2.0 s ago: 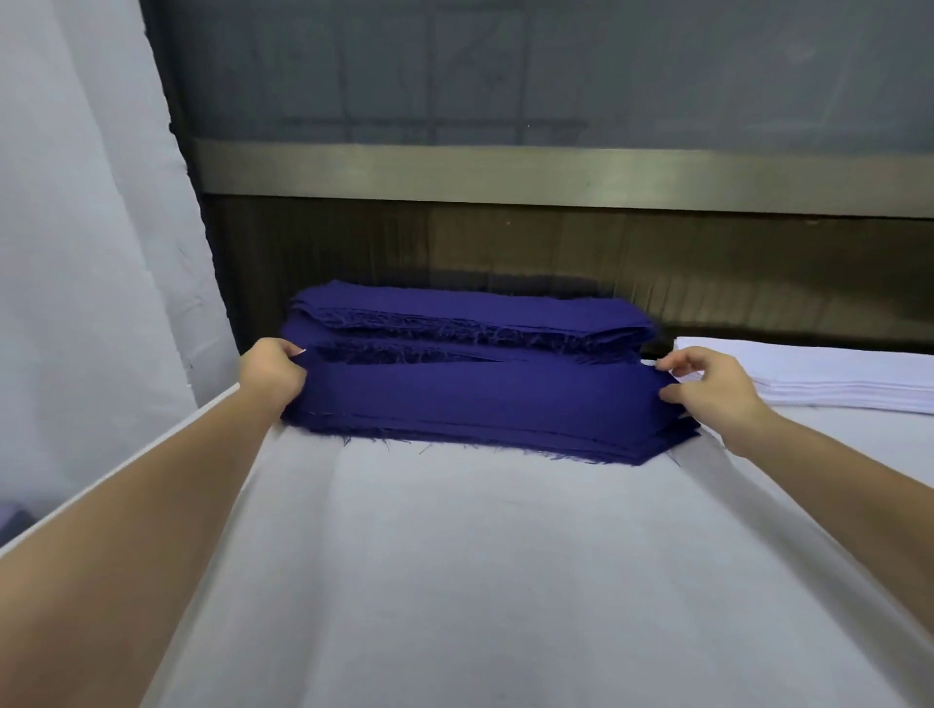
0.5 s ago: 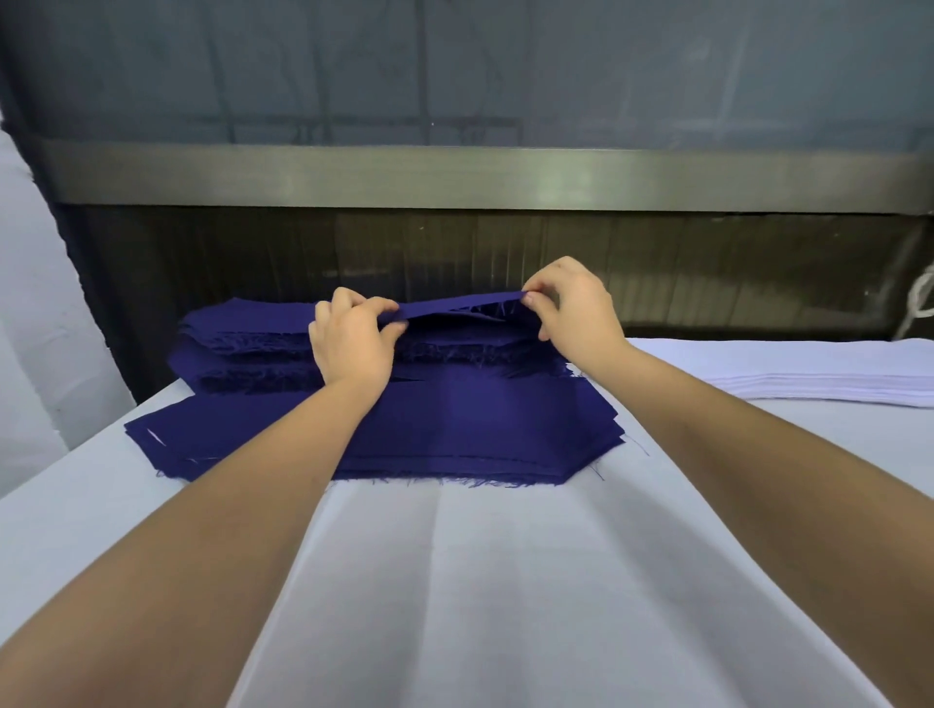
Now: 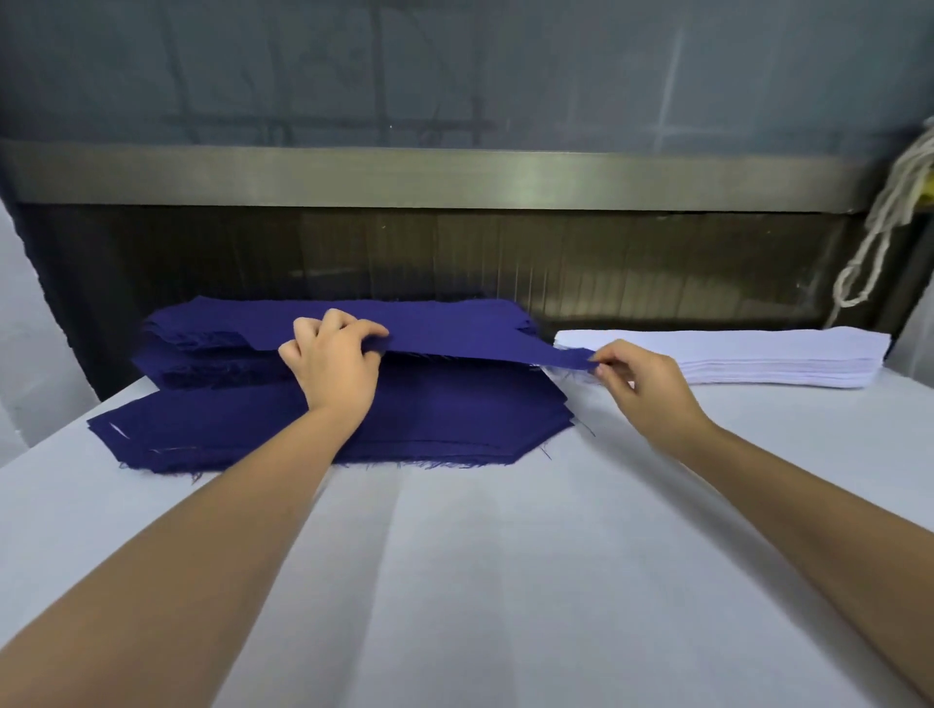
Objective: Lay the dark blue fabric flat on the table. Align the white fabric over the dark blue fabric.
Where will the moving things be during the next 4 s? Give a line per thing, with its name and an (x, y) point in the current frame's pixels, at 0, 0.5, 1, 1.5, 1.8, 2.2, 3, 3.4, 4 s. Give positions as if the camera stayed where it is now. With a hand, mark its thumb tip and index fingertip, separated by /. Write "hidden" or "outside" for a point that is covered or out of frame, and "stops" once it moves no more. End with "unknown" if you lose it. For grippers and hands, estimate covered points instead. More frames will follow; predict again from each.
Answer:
dark blue fabric piece: (416, 330) (528, 390) (602, 426) (641, 441) (659, 448) (674, 460) (675, 475) stops
left hand: (368, 341)/(377, 325) (471, 387)/(476, 377) (470, 426)/(484, 410) (514, 466)/(531, 450) (531, 444)/(541, 434) (540, 459)/(541, 464) (538, 412)/(552, 404) (518, 390)/(530, 379) (520, 392)/(530, 372)
right hand: (600, 368)/(592, 369) (735, 390)/(743, 423) (834, 445)/(798, 431) (794, 433)/(783, 435) (807, 422)/(831, 443) (782, 425)/(835, 436) (672, 400)/(661, 380) (640, 360)/(627, 357) (629, 340)/(622, 352)

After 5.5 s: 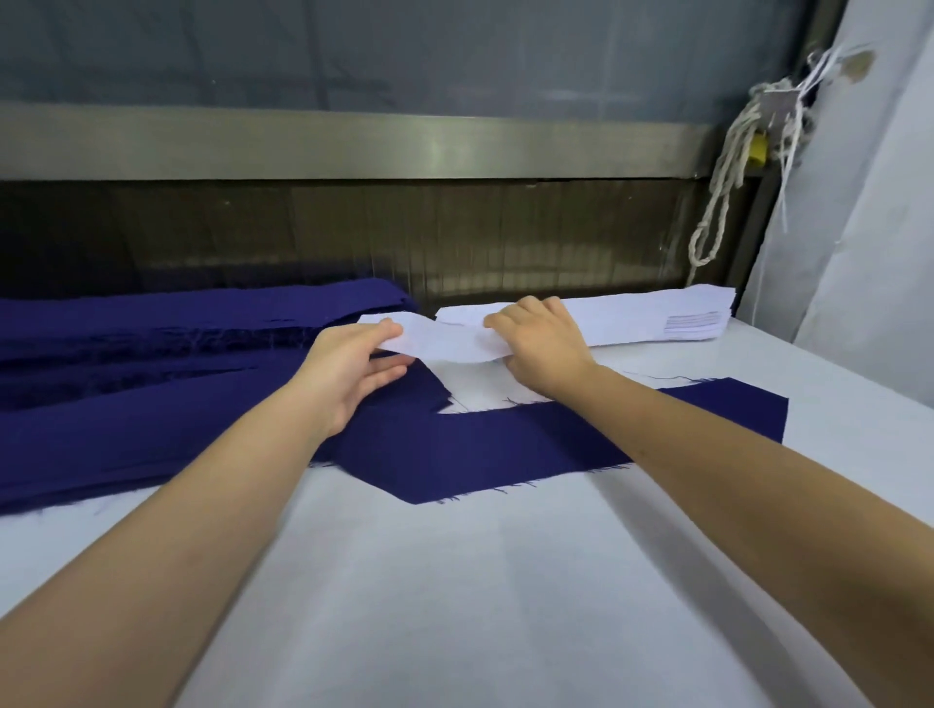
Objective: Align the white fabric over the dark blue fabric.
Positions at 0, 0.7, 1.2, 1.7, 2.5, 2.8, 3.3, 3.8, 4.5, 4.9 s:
white fabric strip: (569, 324) (533, 370) (538, 424) (544, 419) (544, 424) (544, 424) (547, 428) (550, 429) (549, 440) (549, 440)
left hand: (401, 327)/(408, 329) (369, 387)/(380, 359) (382, 418)/(382, 408) (368, 422)/(384, 407) (369, 437)/(388, 416) (363, 438)/(389, 418) (364, 447)/(395, 435) (379, 402)/(392, 399) (403, 353)/(419, 345) (398, 350)/(413, 334)
right hand: (510, 340)/(486, 315) (659, 340)/(652, 340) (699, 356)/(685, 376) (730, 385)/(704, 370) (750, 393)/(709, 385) (751, 394)/(708, 386) (746, 398)/(709, 394) (684, 378)/(677, 370) (521, 324)/(510, 329) (513, 313)/(512, 319)

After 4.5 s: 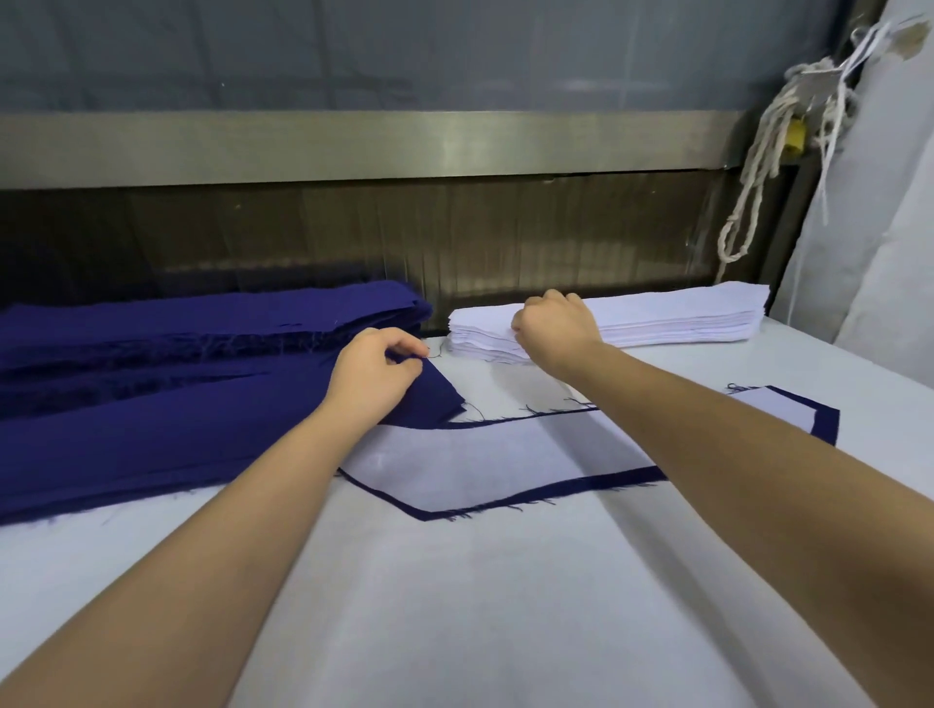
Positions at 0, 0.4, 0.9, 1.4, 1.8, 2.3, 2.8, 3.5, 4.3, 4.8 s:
white fabric strip: (613, 309) (612, 305) (606, 310) (582, 319) (537, 334) (547, 382) (561, 438) stops
left hand: (414, 358)/(431, 349) (409, 354)/(425, 338) (439, 308)/(434, 273) (410, 318)/(418, 324) (365, 352)/(366, 334) (360, 408)/(369, 380) (371, 430)/(378, 415) (374, 438)/(387, 420) (363, 449)/(388, 423) (369, 461)/(393, 435)
right hand: (537, 326)/(526, 331) (529, 314)/(528, 321) (490, 305)/(485, 309) (518, 306)/(522, 299) (600, 329)/(604, 298) (695, 360)/(694, 322) (754, 390)/(717, 371) (783, 389)/(742, 364) (786, 404)/(744, 384) (776, 399)/(742, 392)

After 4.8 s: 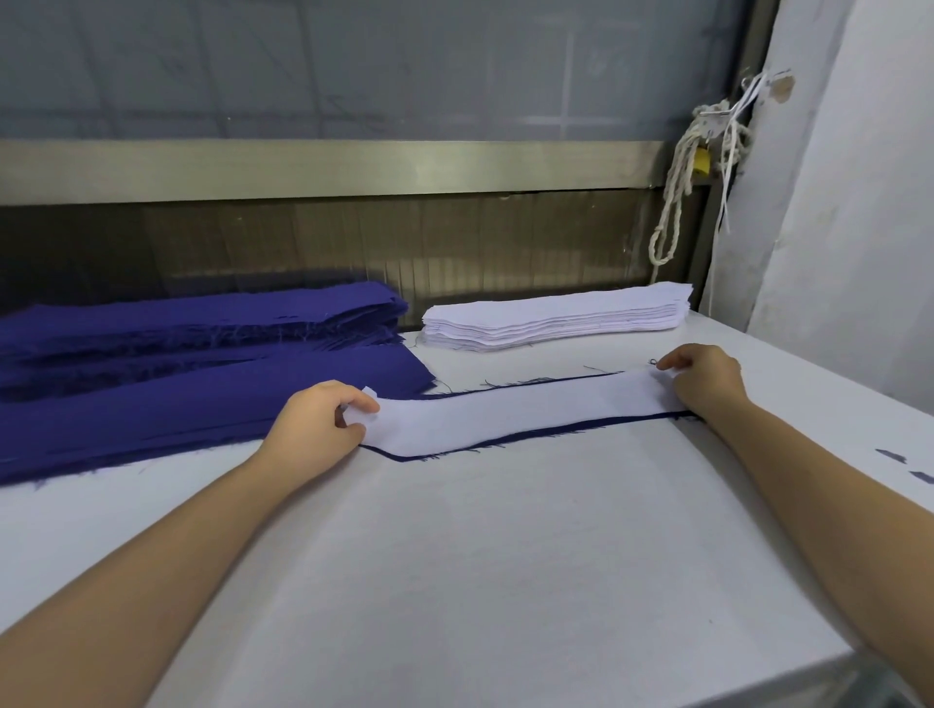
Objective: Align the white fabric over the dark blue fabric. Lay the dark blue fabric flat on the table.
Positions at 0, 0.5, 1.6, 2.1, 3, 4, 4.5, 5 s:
dark blue fabric piece: (198, 311) (198, 311) (198, 310) (193, 309) (383, 335) (506, 402) (511, 411) (511, 412)
left hand: (357, 423)/(376, 403) (354, 415)/(363, 399) (273, 337)/(267, 325) (264, 307)/(237, 286) (274, 325)/(272, 317) (355, 390)/(364, 388) (350, 406)/(367, 409) (348, 410)/(367, 413)
right hand: (684, 370)/(661, 367) (681, 371)/(660, 364) (344, 292)/(331, 284) (335, 285)/(332, 285) (553, 305)/(540, 334) (669, 360)/(651, 357) (682, 367)/(659, 371) (691, 367)/(671, 373)

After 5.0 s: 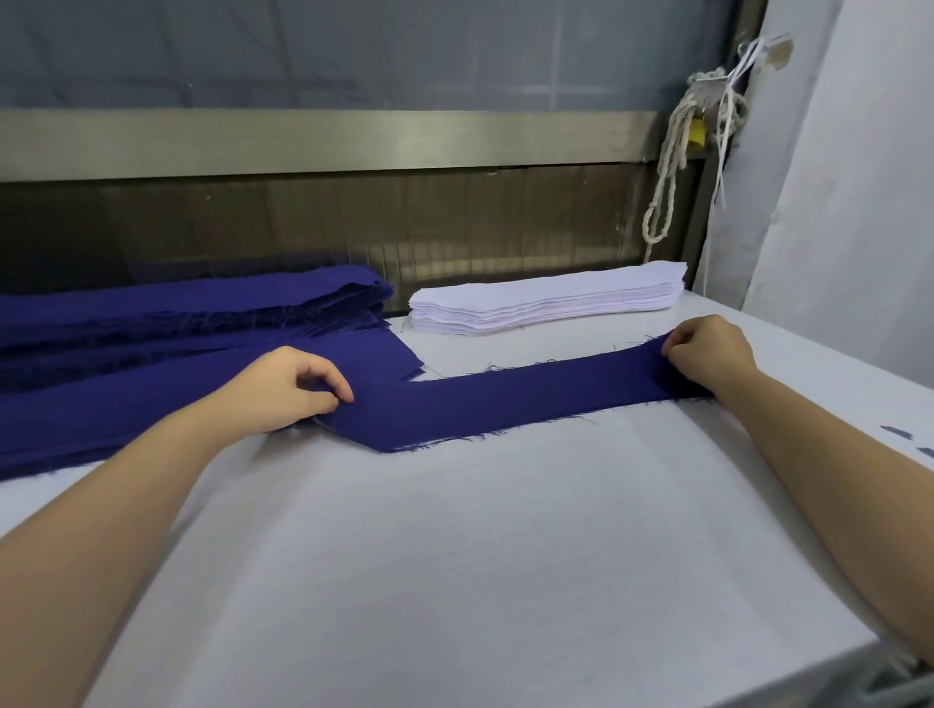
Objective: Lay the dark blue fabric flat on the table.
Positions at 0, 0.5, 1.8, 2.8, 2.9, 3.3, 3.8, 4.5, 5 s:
dark blue fabric piece: (504, 397) (503, 398) (474, 376) (158, 377) stops
dark blue fabric piece: (178, 296) (178, 296) (178, 296) (178, 296) (178, 296) (178, 296) (193, 295) (201, 281) (326, 306)
left hand: (331, 399)/(351, 402) (346, 412)/(354, 370) (298, 360)/(303, 354) outside outside (4, 380)/(7, 335) (157, 308)/(154, 285) (185, 276)/(180, 263) (308, 320)/(293, 323)
right hand: (689, 347)/(668, 353) (671, 357)/(668, 354) (641, 330)/(649, 328) (383, 322)/(386, 324) (378, 330)/(385, 328) (348, 292)/(336, 258) (333, 274)/(331, 273) (360, 255)/(346, 256) (514, 305)/(502, 321)

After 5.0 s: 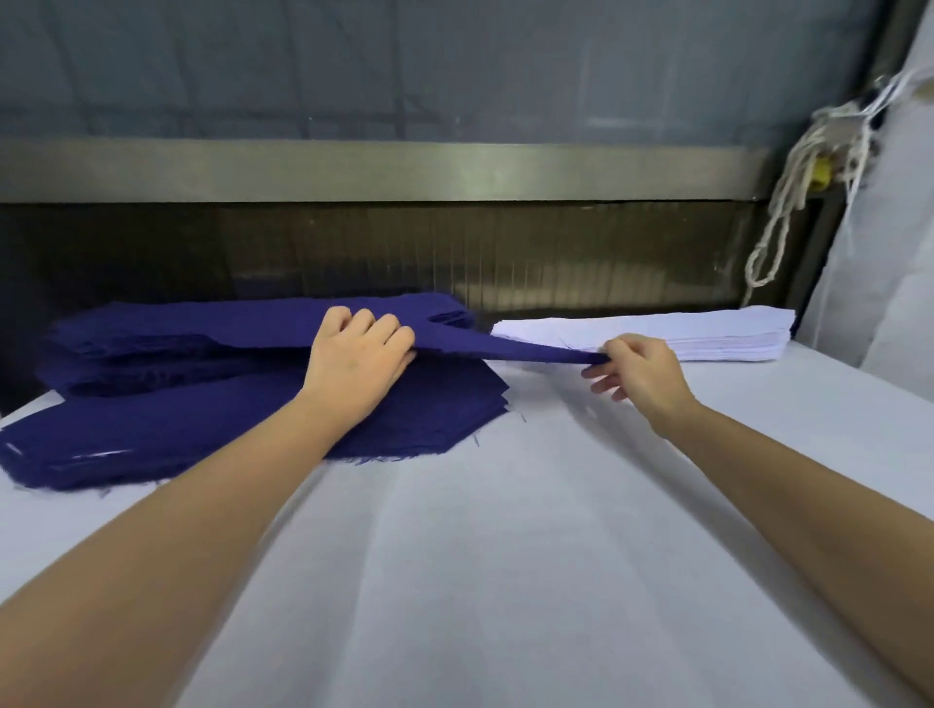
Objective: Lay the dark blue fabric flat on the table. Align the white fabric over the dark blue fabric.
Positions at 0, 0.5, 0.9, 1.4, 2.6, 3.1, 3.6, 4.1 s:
dark blue fabric piece: (416, 336) (554, 398) (592, 420) (610, 425) (591, 432) stops
white fabric strip: (642, 326) (642, 326) (642, 326) (642, 326) (642, 326) (645, 326) (644, 322) (606, 338)
left hand: (398, 349)/(384, 351) (433, 406)/(434, 398) (472, 430)/(470, 422) (527, 444)/(515, 435) (457, 372)/(449, 364) (458, 375)/(452, 366) (464, 372)/(464, 348) (445, 331)/(461, 317)
right hand: (610, 349)/(596, 365) (744, 396)/(726, 399) (759, 402)/(753, 389) (722, 399)/(729, 404) (570, 349)/(553, 341) (556, 326)/(555, 329) (544, 306)/(541, 311) (469, 351)/(469, 348)

